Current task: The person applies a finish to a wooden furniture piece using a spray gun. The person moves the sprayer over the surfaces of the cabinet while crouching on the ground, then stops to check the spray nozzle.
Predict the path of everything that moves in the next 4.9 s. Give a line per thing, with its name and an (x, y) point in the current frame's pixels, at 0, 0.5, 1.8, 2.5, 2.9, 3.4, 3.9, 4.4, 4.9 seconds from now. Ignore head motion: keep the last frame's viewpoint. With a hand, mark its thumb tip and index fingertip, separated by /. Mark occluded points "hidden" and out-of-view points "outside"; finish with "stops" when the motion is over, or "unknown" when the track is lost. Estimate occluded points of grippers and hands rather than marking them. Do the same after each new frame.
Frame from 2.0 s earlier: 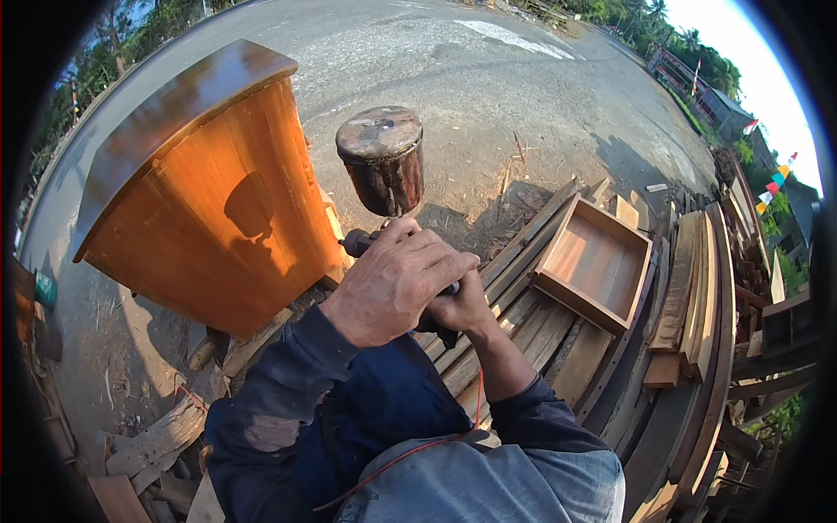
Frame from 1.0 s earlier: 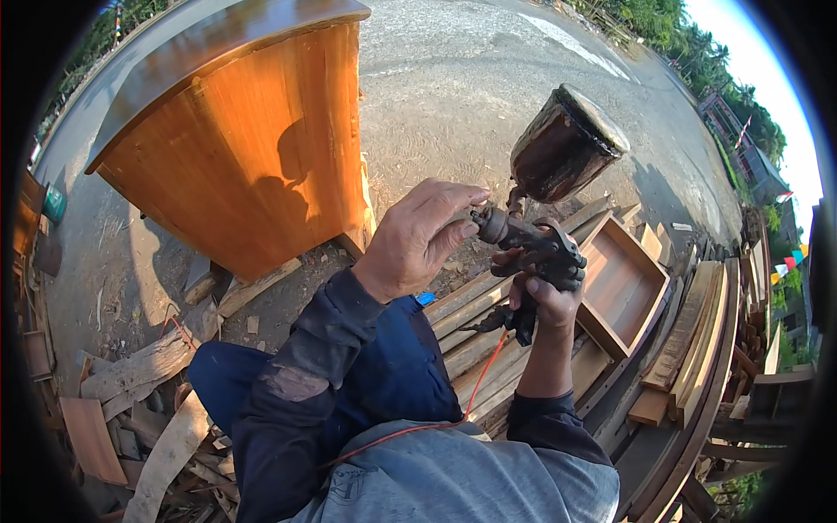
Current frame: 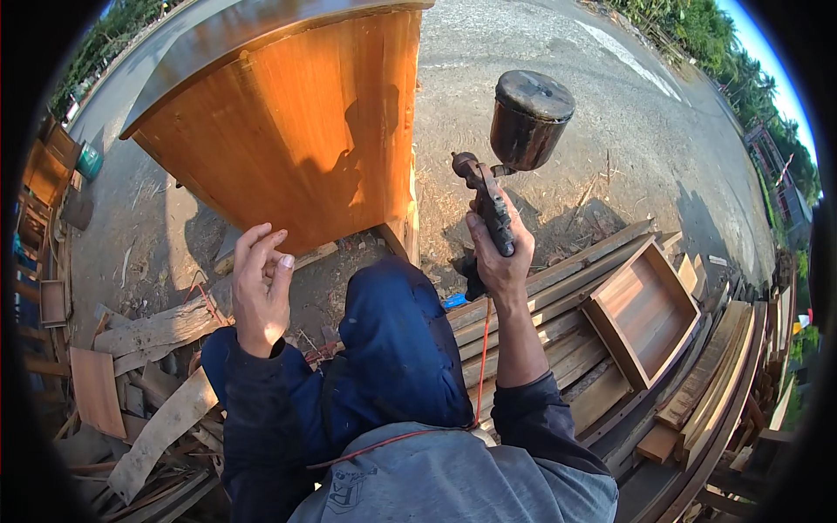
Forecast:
black spray gun with paint cup: (494, 180) (536, 113) (79, 446) (788, 327) (670, 512) (653, 484) (656, 477) (674, 449) (655, 318)
red air hose: (473, 421) (472, 393) outside outside (443, 498) (482, 476) (501, 473) (502, 473) (532, 463)
left hand: (285, 257)/(280, 235) (248, 255)/(241, 237) (275, 318)/(270, 302) (283, 275)/(286, 257) (307, 282)/(310, 262) (331, 260)/(333, 242) (336, 254)/(336, 242) (348, 270)/(347, 255) (353, 305)/(356, 284)
right hand: (469, 219)/(490, 187) (511, 142)/(510, 128) (130, 482)/(99, 445) (743, 322)/(791, 244) (653, 504)/(667, 509) (643, 478)/(650, 484) (644, 469)/(653, 477) (648, 450)/(656, 450) (622, 338)/(653, 318)

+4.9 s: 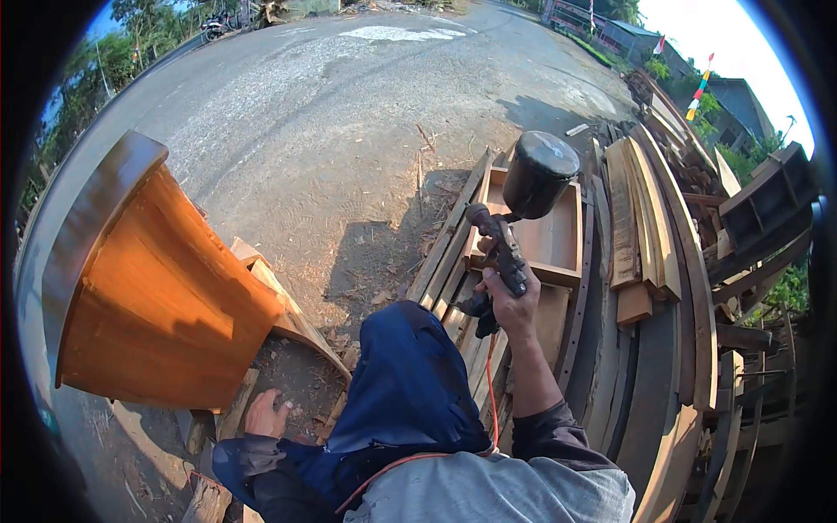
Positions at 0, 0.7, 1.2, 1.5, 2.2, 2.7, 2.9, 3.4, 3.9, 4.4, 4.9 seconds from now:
black spray gun with paint cup: (505, 233) (380, 259) (385, 263) (395, 252) (393, 250) (393, 248) (397, 251) (401, 270) (319, 284) (313, 292) (302, 224)
red air hose: (494, 425) (425, 457) (423, 456) (426, 458) (425, 456) (424, 454) (426, 466) (421, 491) (448, 431) (459, 416) (203, 502)
left hand: (284, 407)/(275, 390) (277, 413)/(263, 385) (294, 417)/(281, 386) (290, 408)/(283, 386) (305, 421)/(298, 408) (308, 428)/(303, 420) (300, 446)/(297, 443) (299, 452)/(293, 437) (276, 452)/(259, 434) (276, 443)/(257, 428) (284, 421)/(277, 417)
right hand: (488, 273)/(505, 234) (381, 297)/(387, 261) (387, 296)/(394, 261) (393, 294)/(401, 260) (397, 285)/(400, 262) (388, 281)/(393, 259) (397, 284)/(399, 259) (402, 310)/(399, 279) (326, 306)/(321, 289) (321, 312)/(317, 297) (303, 255)/(305, 244)

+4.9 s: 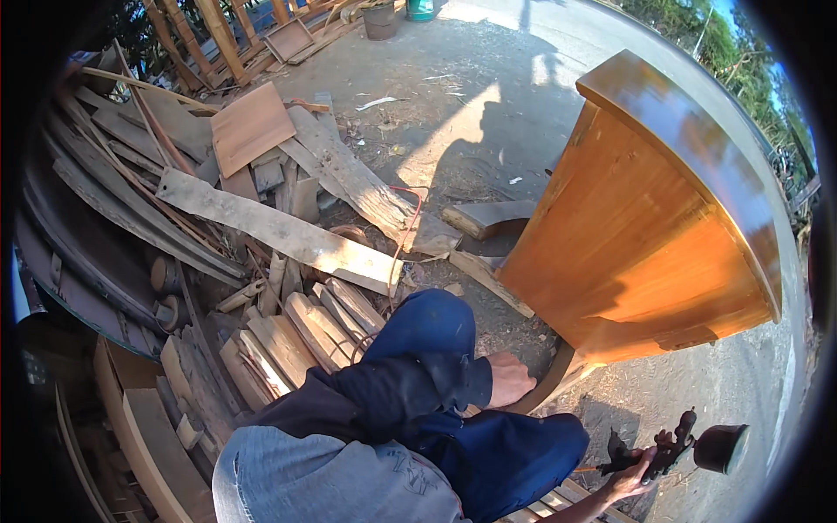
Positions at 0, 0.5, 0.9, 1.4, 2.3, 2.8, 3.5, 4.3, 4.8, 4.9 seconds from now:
black spray gun with paint cup: (677, 447) (713, 515) hidden hidden hidden hidden outside outside outside outside
red air hose: (408, 229) (409, 220) outside hidden hidden hidden outside outside (329, 1) (324, 2)
left hand: (511, 396)/(516, 387) (514, 401)/(515, 397) (505, 442)/(525, 431) outside/(429, 519) unknown
right hand: (654, 448)/(660, 442) (689, 468)/(699, 463) unknown

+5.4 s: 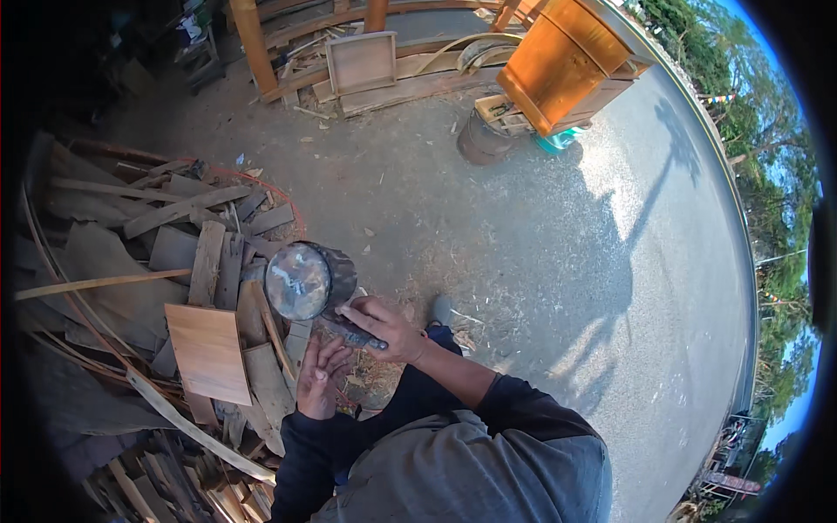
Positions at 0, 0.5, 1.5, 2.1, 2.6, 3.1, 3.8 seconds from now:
black spray gun with paint cup: (330, 311) (550, 183) (521, 190) (505, 185) (505, 188) (501, 186) (511, 131)
red air hose: (298, 222) (361, 217) (454, 244) (449, 253) (443, 258) (440, 257) (437, 268)
left hand: (319, 369)/(320, 334) (529, 211)/(521, 209) (513, 251)/(493, 259) (531, 241)/(518, 241) (530, 234)/(519, 236) (525, 236)/(515, 236) (474, 234)/(464, 241)
right hand: (358, 345)/(343, 308) (530, 231)/(535, 204) (527, 206)/(525, 201) (511, 200)/(510, 193) (510, 202)/(510, 196) (508, 199)/(506, 188) (471, 118)/(465, 113)

